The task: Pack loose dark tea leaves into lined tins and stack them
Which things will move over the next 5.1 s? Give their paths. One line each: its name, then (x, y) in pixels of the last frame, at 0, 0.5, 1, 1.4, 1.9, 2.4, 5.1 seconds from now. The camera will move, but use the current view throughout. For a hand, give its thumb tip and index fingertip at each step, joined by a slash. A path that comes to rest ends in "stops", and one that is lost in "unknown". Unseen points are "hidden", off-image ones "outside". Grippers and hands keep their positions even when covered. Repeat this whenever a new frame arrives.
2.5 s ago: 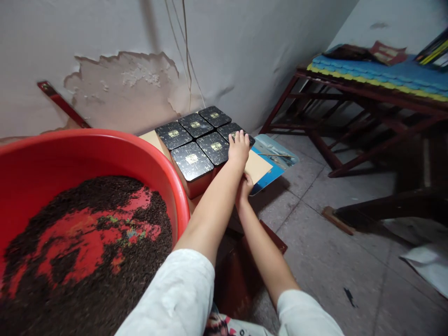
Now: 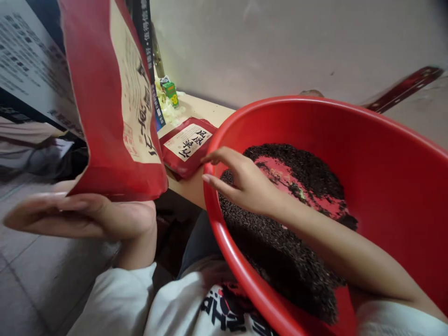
red tea pouch with cream label: hidden hidden (337, 134) (446, 137) (363, 173) (335, 165) (323, 189)
right hand: (204, 175)/(201, 166) outside outside outside (352, 172)/(353, 177) (344, 185)/(343, 187) (269, 234)/(263, 228)

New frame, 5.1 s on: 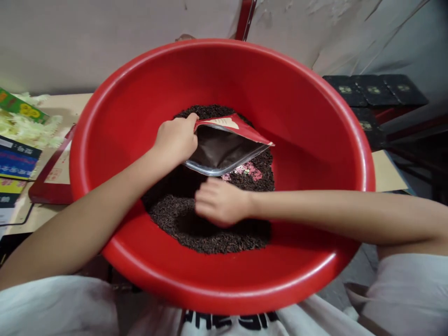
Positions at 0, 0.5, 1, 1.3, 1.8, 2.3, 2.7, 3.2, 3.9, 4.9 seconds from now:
red tea pouch with cream label: (225, 142) (229, 142) (221, 140) (225, 137) (226, 139) (220, 135) (222, 138) (220, 141) (219, 141) (215, 143)
left hand: (190, 131)/(196, 118) (197, 136)/(206, 124) (199, 143)/(202, 136) (202, 137)/(202, 130) (202, 138)/(205, 132) (199, 132)/(205, 128) (197, 130)/(204, 123) (197, 128)/(203, 120) (199, 130)/(202, 125) (194, 124)/(202, 121)

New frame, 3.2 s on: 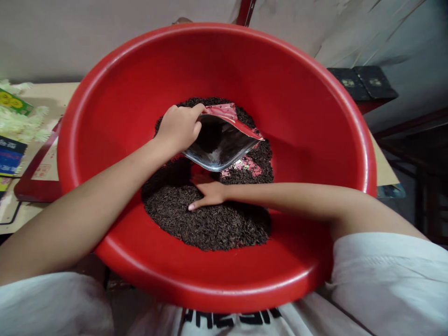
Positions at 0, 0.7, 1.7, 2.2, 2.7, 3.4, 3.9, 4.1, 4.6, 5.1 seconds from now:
red tea pouch with cream label: (221, 135) (220, 135) (215, 138) (216, 140) (212, 136) (211, 125) (210, 128) (210, 129) (209, 128) (213, 132)
right hand: (187, 206)/(185, 179) (204, 196)/(202, 191) (214, 229)/(211, 186) (205, 224)/(202, 215) (195, 167)/(193, 153) (178, 190)/(167, 158) (162, 188)/(155, 183) (168, 208)/(159, 198) (181, 244)/(167, 232) (204, 226)/(201, 213)

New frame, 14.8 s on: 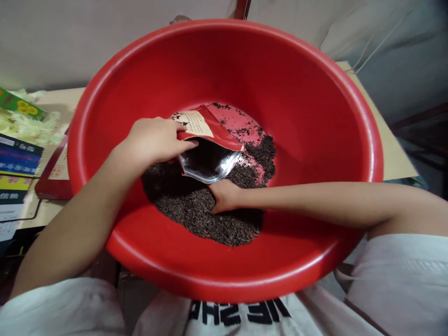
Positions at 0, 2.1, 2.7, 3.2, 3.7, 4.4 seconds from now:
red tea pouch with cream label: (206, 140) (196, 138) (196, 138) (193, 133) stops
left hand: (195, 145)/(185, 136) (210, 162)/(190, 153) (212, 161)/(191, 154) (204, 157)/(190, 150) (210, 158)/(190, 155) (210, 158)/(192, 154)
right hand: (212, 213)/(202, 183) (220, 168)/(209, 178) (225, 247)/(231, 232) (205, 169)/(199, 161) (232, 185)/(234, 197) (214, 156)/(200, 161)

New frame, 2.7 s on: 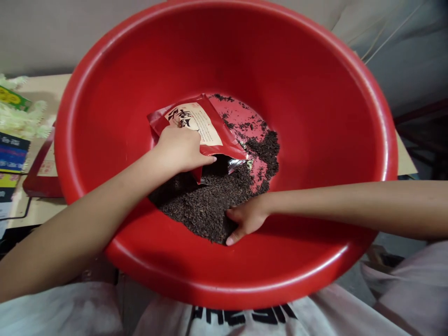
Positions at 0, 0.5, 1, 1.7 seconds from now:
left hand: (215, 158)/(192, 150) (207, 154)/(191, 145) (214, 155)/(192, 152) (213, 155)/(193, 151)
right hand: (229, 247)/(234, 231) (207, 166)/(200, 158) (234, 183)/(236, 195) (216, 152)/(202, 157)

